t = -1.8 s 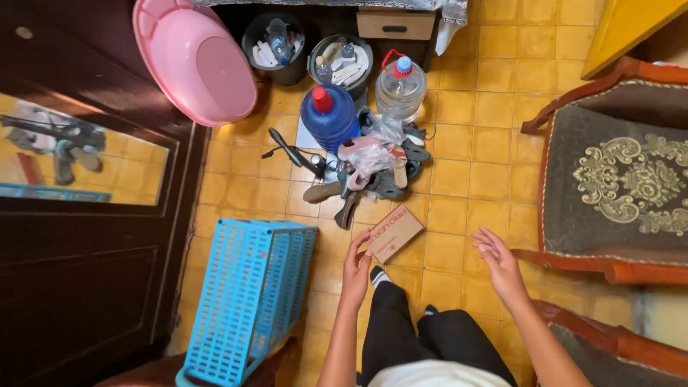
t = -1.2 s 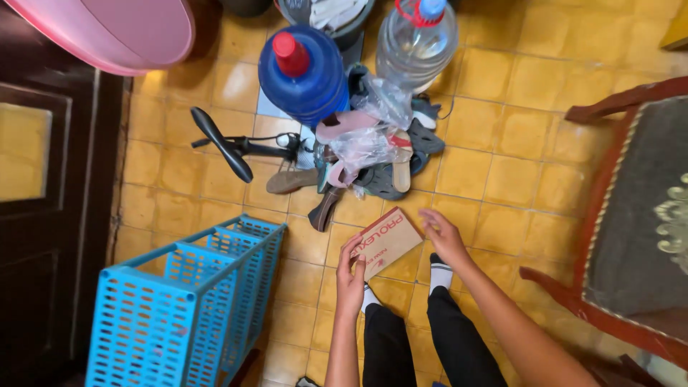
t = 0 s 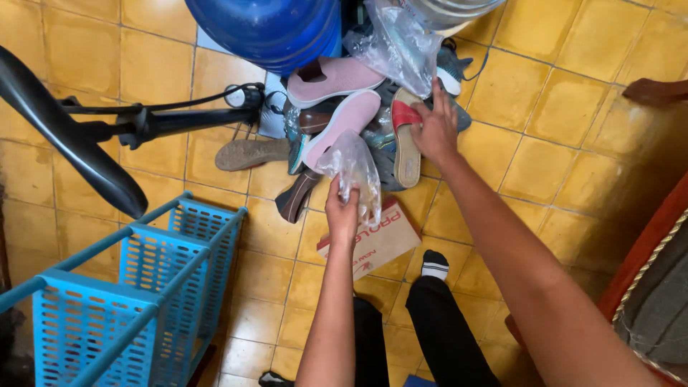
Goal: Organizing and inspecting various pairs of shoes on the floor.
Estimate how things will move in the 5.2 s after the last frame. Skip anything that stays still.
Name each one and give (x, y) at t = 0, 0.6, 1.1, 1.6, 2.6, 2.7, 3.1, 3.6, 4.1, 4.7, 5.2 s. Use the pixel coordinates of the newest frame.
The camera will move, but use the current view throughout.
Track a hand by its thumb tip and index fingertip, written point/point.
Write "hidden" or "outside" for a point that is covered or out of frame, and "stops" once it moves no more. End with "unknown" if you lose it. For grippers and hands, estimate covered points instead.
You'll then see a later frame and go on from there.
small clear plastic bag: (354, 172) (352, 175) (311, 212) (295, 225) stops
larger clear plastic bag: (398, 48) (331, 150) (292, 236) (300, 248) (300, 248) (300, 248) (300, 248) (300, 248) (300, 248) hidden hidden
blue and green running shoe: hidden hidden (464, 106) (464, 106) (464, 106) (464, 106) (457, 107) outside hidden hidden hidden
pink slip-on shoe: (343, 127) (343, 127) (343, 127) (387, 147) (362, 172) (368, 179) (362, 195) stops
dark gray foam clog: (385, 167) (385, 167) (378, 145) (444, 188) (460, 200) stops
tan sandal with red strap: (406, 138) (406, 138) (406, 138) (434, 141) (413, 143) stops
left hand: (356, 186)/(343, 172) (346, 185)/(342, 180) (342, 205)/(321, 183) (380, 184)/(370, 165) (381, 176)/(378, 162) (380, 174)/(377, 160) (386, 170)/(380, 157) (382, 163)/(396, 163) (415, 230)/(369, 202) outside outside
right hand: (415, 123)/(412, 102) (381, 228)/(358, 222) (383, 165)/(377, 145) (436, 197)/(435, 185) (371, 169)/(362, 162) (390, 150)/(390, 132) (395, 147)/(391, 136) (431, 158)/(454, 167) (471, 207)/(463, 198) outside outside

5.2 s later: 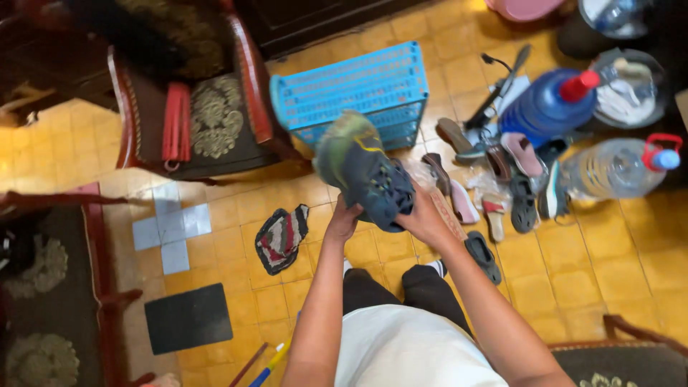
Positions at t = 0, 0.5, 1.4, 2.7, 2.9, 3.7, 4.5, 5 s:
blue and green running shoe: (365, 172) (199, 163) (227, 63) outside outside outside outside outside
left hand: (363, 204)/(361, 185) (256, 189)/(229, 146) (283, 119)/(266, 69) (370, 81)/(360, 65) (383, 85)/(375, 61) (391, 65)/(388, 46) (321, 45)/(317, 35) (284, 78)/(283, 59)
right hand: (394, 206)/(398, 180) (310, 150)/(302, 142) (324, 94)/(312, 83) (381, 75)/(390, 78) (397, 71)/(409, 74) (413, 70)/(430, 64) (346, 67)/(352, 65) (312, 93)/(321, 88)

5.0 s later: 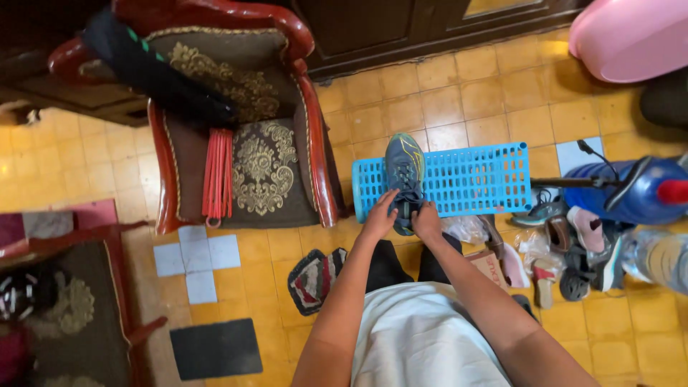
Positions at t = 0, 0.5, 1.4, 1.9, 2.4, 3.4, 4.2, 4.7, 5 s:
left hand: (397, 210)/(397, 188) (398, 206)/(403, 189) (367, 164)/(380, 175) (394, 158)/(398, 169) (407, 181)/(404, 181) (368, 190)/(354, 177) (390, 178)/(395, 182) (399, 189)/(399, 181) (395, 192)/(392, 181)
right hand: (415, 211)/(423, 204) (423, 194)/(432, 185) (459, 168)/(451, 170) (446, 168)/(439, 166) (417, 174)/(410, 170) (449, 191)/(449, 171) (419, 182)/(413, 181) (406, 188)/(412, 173) (396, 192)/(397, 187)

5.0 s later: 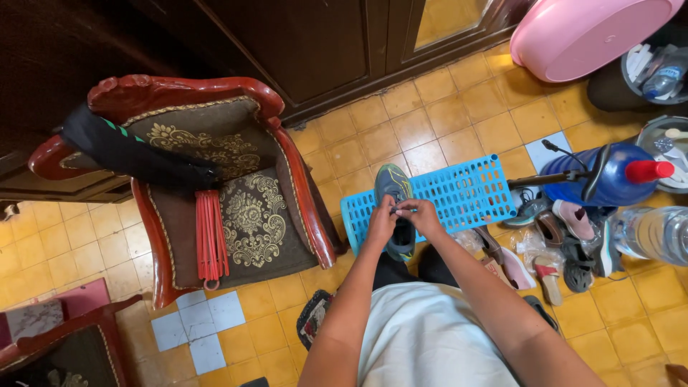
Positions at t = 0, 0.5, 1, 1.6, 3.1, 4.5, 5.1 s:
left hand: (397, 213)/(392, 203) (395, 210)/(393, 202) (407, 219)/(400, 218) (390, 213)/(390, 216) (397, 220)/(394, 219) (393, 231)/(389, 233) (393, 233)/(387, 231)
right hand: (397, 212)/(397, 208) (401, 213)/(402, 217) (404, 211)/(402, 214) (414, 205)/(414, 201) (403, 213)/(406, 211) (404, 202)/(407, 199) (409, 204)/(407, 200)

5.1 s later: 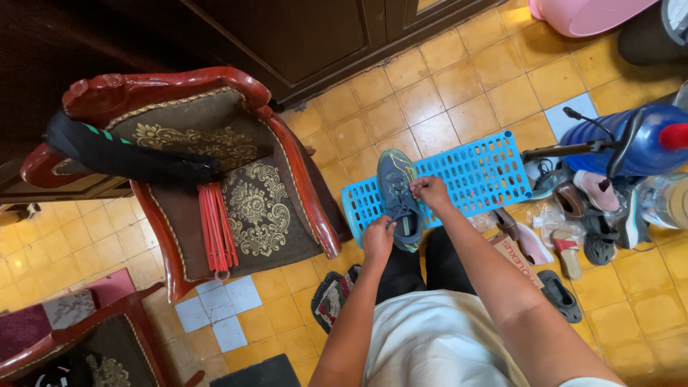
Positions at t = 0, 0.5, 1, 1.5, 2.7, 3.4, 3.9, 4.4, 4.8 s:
left hand: (395, 223)/(389, 221) (394, 209)/(391, 205) (389, 223)/(386, 221) (384, 225)/(375, 226) (398, 218)/(392, 219) (402, 212)/(402, 213) (411, 211)/(403, 210) (403, 212)/(397, 215) (403, 222)/(385, 213)
right hand: (413, 189)/(410, 185) (418, 188)/(416, 184) (416, 189)/(409, 185) (416, 190)/(410, 184) (405, 181)/(407, 181) (405, 204)/(402, 196) (413, 202)/(410, 200) (413, 201)/(413, 197) (411, 219)/(425, 193)

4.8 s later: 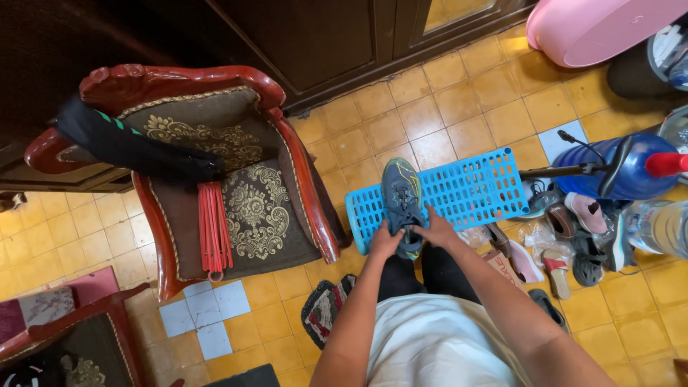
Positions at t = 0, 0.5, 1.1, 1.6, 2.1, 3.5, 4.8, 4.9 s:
blue and green running shoe: (403, 206) (408, 202) (416, 193) (416, 193) (416, 193) (416, 193) hidden hidden
left hand: (404, 230)/(386, 221) (411, 230)/(397, 216) (432, 231)/(437, 210) outside/(626, 365) outside outside (647, 217)/(645, 215) (637, 212)/(636, 211)
right hand: (412, 228)/(427, 203) (427, 219)/(431, 203) (556, 283)/(570, 268) outside outside outside (627, 219)/(632, 211) (610, 212)/(615, 205)

